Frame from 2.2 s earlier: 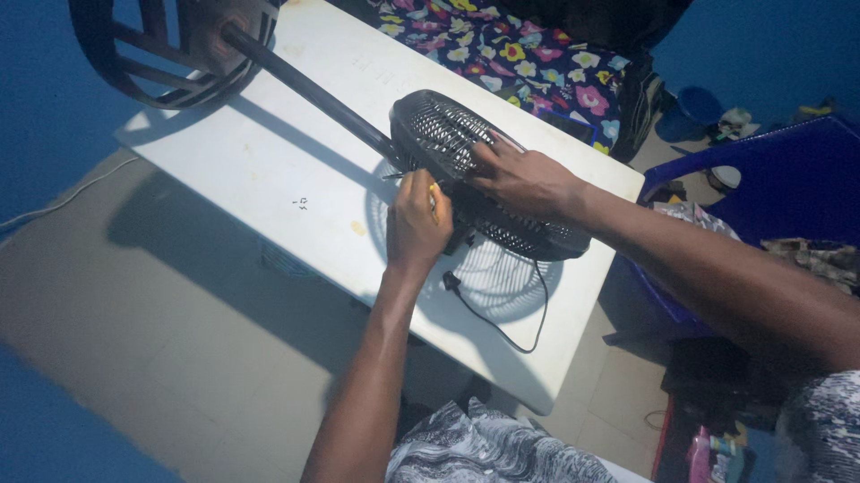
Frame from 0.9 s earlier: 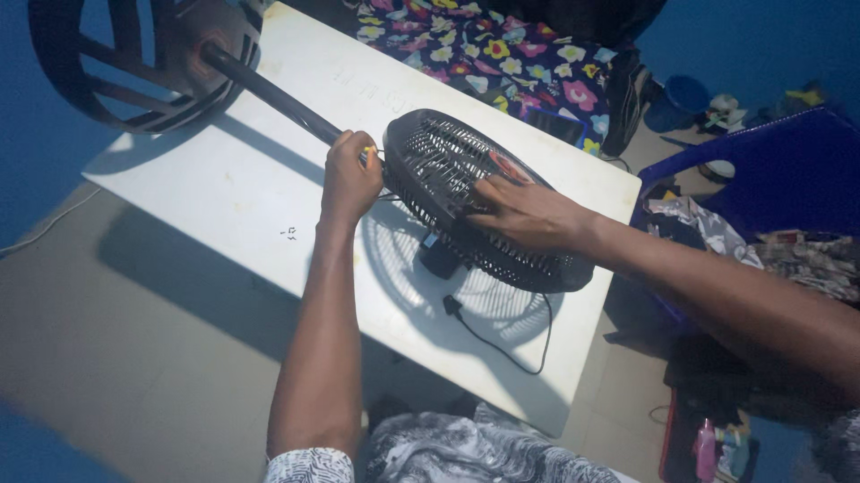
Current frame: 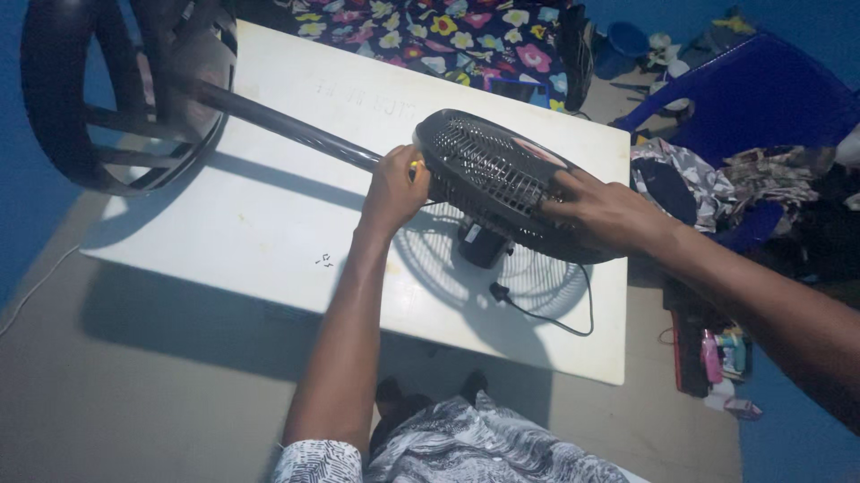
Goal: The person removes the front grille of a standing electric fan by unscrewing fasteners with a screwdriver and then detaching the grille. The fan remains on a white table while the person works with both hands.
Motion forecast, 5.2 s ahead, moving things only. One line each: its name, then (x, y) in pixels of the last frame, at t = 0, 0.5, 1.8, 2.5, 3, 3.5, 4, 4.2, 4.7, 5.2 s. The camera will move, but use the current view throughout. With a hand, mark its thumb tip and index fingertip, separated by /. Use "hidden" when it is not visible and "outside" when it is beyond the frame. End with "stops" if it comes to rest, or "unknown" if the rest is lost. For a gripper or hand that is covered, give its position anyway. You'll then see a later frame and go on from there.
black standing fan: (383, 166) (383, 165) (399, 171) (400, 174) (402, 175) stops
small yellow screwdriver: (415, 166) (415, 168) (429, 194) (435, 198) (448, 197) (450, 195) (451, 196) (450, 197) hidden hidden
left hand: (421, 165)/(419, 162) (423, 164)/(418, 164) (438, 188)/(438, 189) (442, 193)/(444, 193) (446, 198)/(450, 189) (448, 197)/(453, 189) (448, 198)/(454, 181) (449, 194)/(453, 182) (446, 227)/(445, 199) (491, 227)/(453, 211)
right hand: (576, 237)/(542, 209) (575, 238)/(542, 205) (580, 233)/(544, 204) (490, 212)/(498, 156) (472, 204)/(492, 155) (469, 187)/(487, 148) (477, 183)/(475, 143) (485, 181)/(479, 143) (494, 179)/(485, 144) (478, 184)/(472, 143)

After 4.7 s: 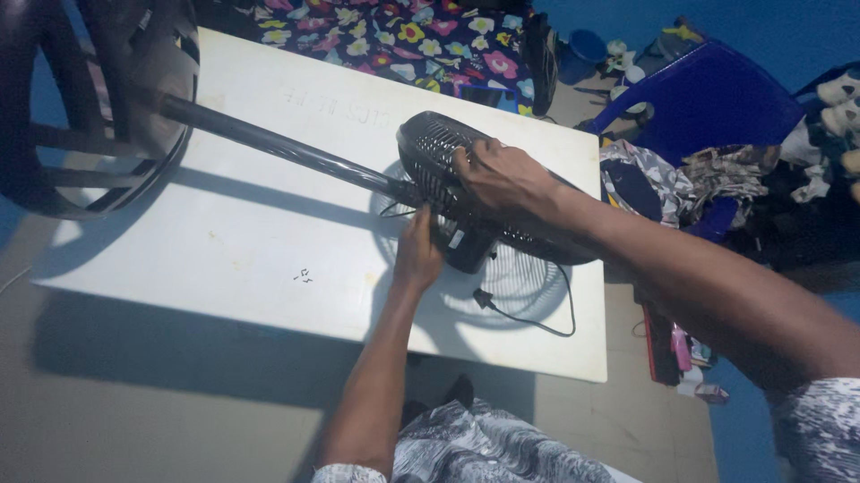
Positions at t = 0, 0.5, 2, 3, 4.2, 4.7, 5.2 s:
black standing fan: (383, 185) (383, 187) (379, 196) (386, 205) (391, 205) (385, 202) (383, 203)
black front grille with red logo: (511, 172) (507, 174) (506, 189) (517, 198) stops
left hand: (428, 233)/(427, 204) (473, 232)/(436, 217) (474, 239)/(427, 210) (478, 246)/(440, 226) (457, 216)/(455, 228) (436, 204)/(434, 207) (441, 210)/(436, 220)
right hand: (475, 185)/(465, 149) (460, 190)/(453, 148) (450, 221)/(444, 168) (470, 207)/(448, 178) (477, 189)/(464, 176) (468, 193)/(456, 177) (467, 196)/(458, 180)

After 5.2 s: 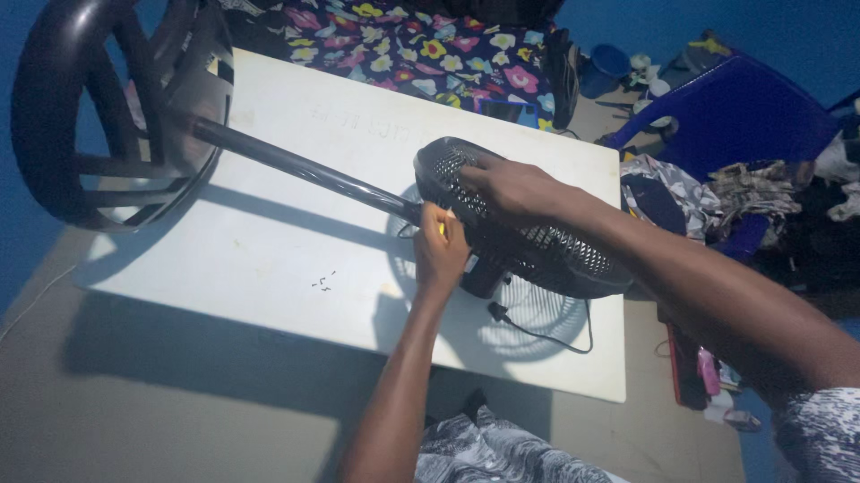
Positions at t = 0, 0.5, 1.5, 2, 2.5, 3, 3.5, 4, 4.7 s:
black standing fan: (395, 205) (389, 205) (387, 200) (390, 201) (395, 200) (392, 192) (380, 182) (373, 186) (366, 188)
black front grille with red logo: (528, 201) (528, 201) (531, 203) (533, 204) (538, 207) (547, 190) (525, 168) (512, 171) (505, 174)
small yellow screwdriver: (442, 225) (418, 205) (411, 200) (414, 210) (419, 207) (421, 217) (425, 207) (423, 207) (418, 213)
left hand: (452, 213)/(447, 222) (427, 197)/(423, 204) (419, 195)/(416, 208) (427, 198)/(423, 209) (425, 202)/(421, 213) (438, 206)/(436, 214) (441, 197)/(437, 202) (441, 198)/(429, 212) (439, 201)/(428, 221)
right hand: (478, 199)/(469, 183) (486, 200)/(469, 182) (496, 211)/(469, 184) (502, 207)/(478, 182) (487, 177)/(488, 166) (476, 202)/(482, 163) (458, 199)/(467, 161) (453, 200)/(465, 165) (442, 205)/(465, 180)

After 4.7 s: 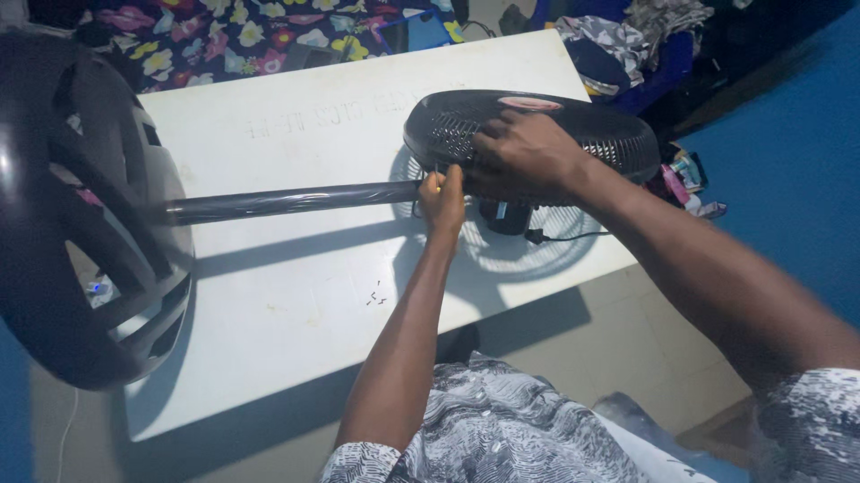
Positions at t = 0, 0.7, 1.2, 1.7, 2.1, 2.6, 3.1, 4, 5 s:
black standing fan: (390, 192) (391, 192) (387, 193) (380, 192) (378, 191) (377, 191) (379, 189) (383, 175) (361, 163)
black front grille with red logo: (531, 127) (533, 129) (528, 133) (522, 131) (509, 125) (503, 126) (505, 125) (501, 116) (496, 110)
small yellow screwdriver: (438, 189) (440, 188) (439, 183) (436, 183) (432, 184) (434, 187) (460, 191) (522, 201) (365, 252)
left hand: (455, 169)/(451, 193) (460, 174)/(451, 193) (461, 171)/(454, 189) (459, 170)/(451, 187) (456, 174)/(449, 191) (458, 171)/(452, 188) (443, 178)/(453, 190) (533, 176)/(545, 147) (361, 255)/(363, 255)
right hand: (477, 182)/(487, 146) (487, 172)/(496, 131) (544, 157)/(557, 126) (559, 200)/(551, 152) (581, 164)/(572, 127) (572, 172)/(572, 145) (582, 161)/(583, 138) (591, 198)/(582, 189) (414, 272)/(416, 260)

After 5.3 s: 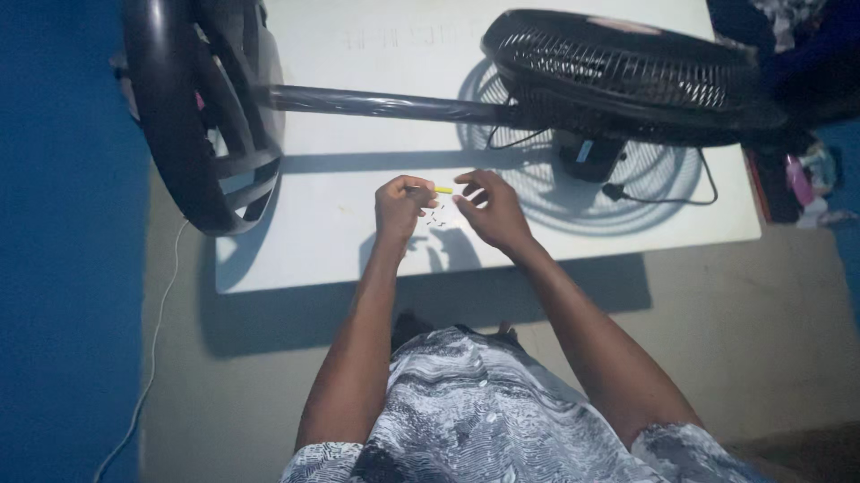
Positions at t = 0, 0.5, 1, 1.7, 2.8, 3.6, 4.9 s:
black standing fan: (464, 113) (464, 113) (464, 113) (464, 113) (464, 113) (494, 139) (486, 152)
black front grille with red logo: (622, 54) (622, 54) (622, 54) (622, 54) (622, 54) (667, 76) (676, 80)
small yellow screwdriver: (435, 190) (430, 210) (422, 214) (458, 217) stops
left hand: (429, 190)/(430, 188) (400, 199)/(397, 195) (387, 202)/(386, 195) (408, 197)/(402, 181) (490, 168)/(477, 155) (451, 107)/(440, 122) (613, 150)/(660, 59)
right hand: (457, 198)/(458, 183) (432, 216)/(437, 210) (424, 220)/(432, 217) (462, 213)/(469, 203) (561, 164)/(564, 163) (591, 152)/(583, 155) (567, 139)/(584, 108)

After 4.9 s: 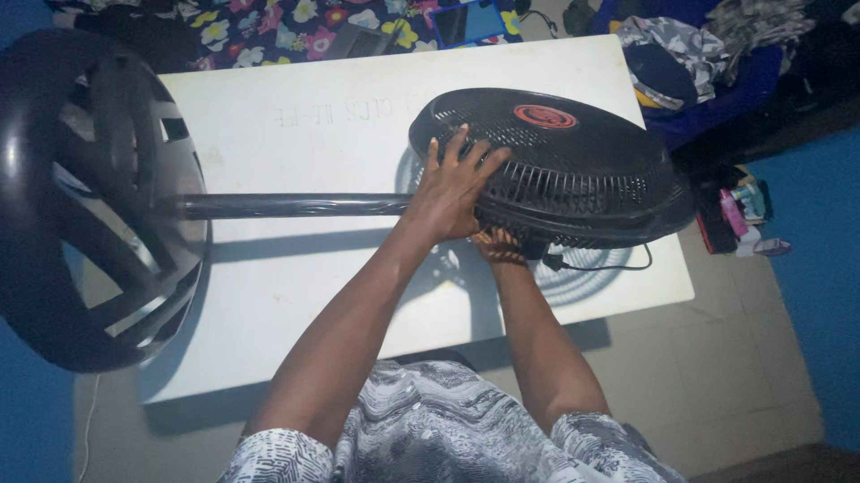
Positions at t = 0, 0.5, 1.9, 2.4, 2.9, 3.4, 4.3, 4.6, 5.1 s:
black standing fan: (396, 205) (393, 205) (400, 186) (395, 189) (394, 190) (405, 189) (407, 195) (404, 192) (396, 188)
left hand: (480, 234)/(507, 149) (483, 224)/(502, 157) (480, 206)/(504, 182) (472, 216)/(492, 185) (393, 209)/(382, 206) (347, 183)/(353, 203) (364, 191)/(353, 211) (376, 192)/(356, 205) (381, 200)/(353, 203)
right hand: (455, 205)/(468, 174) (457, 194)/(475, 162) (430, 271)/(437, 251) (469, 244)/(495, 166) (469, 240)/(488, 168) (463, 237)/(495, 176) (467, 230)/(493, 172) (467, 225)/(491, 172) (462, 226)/(482, 174)

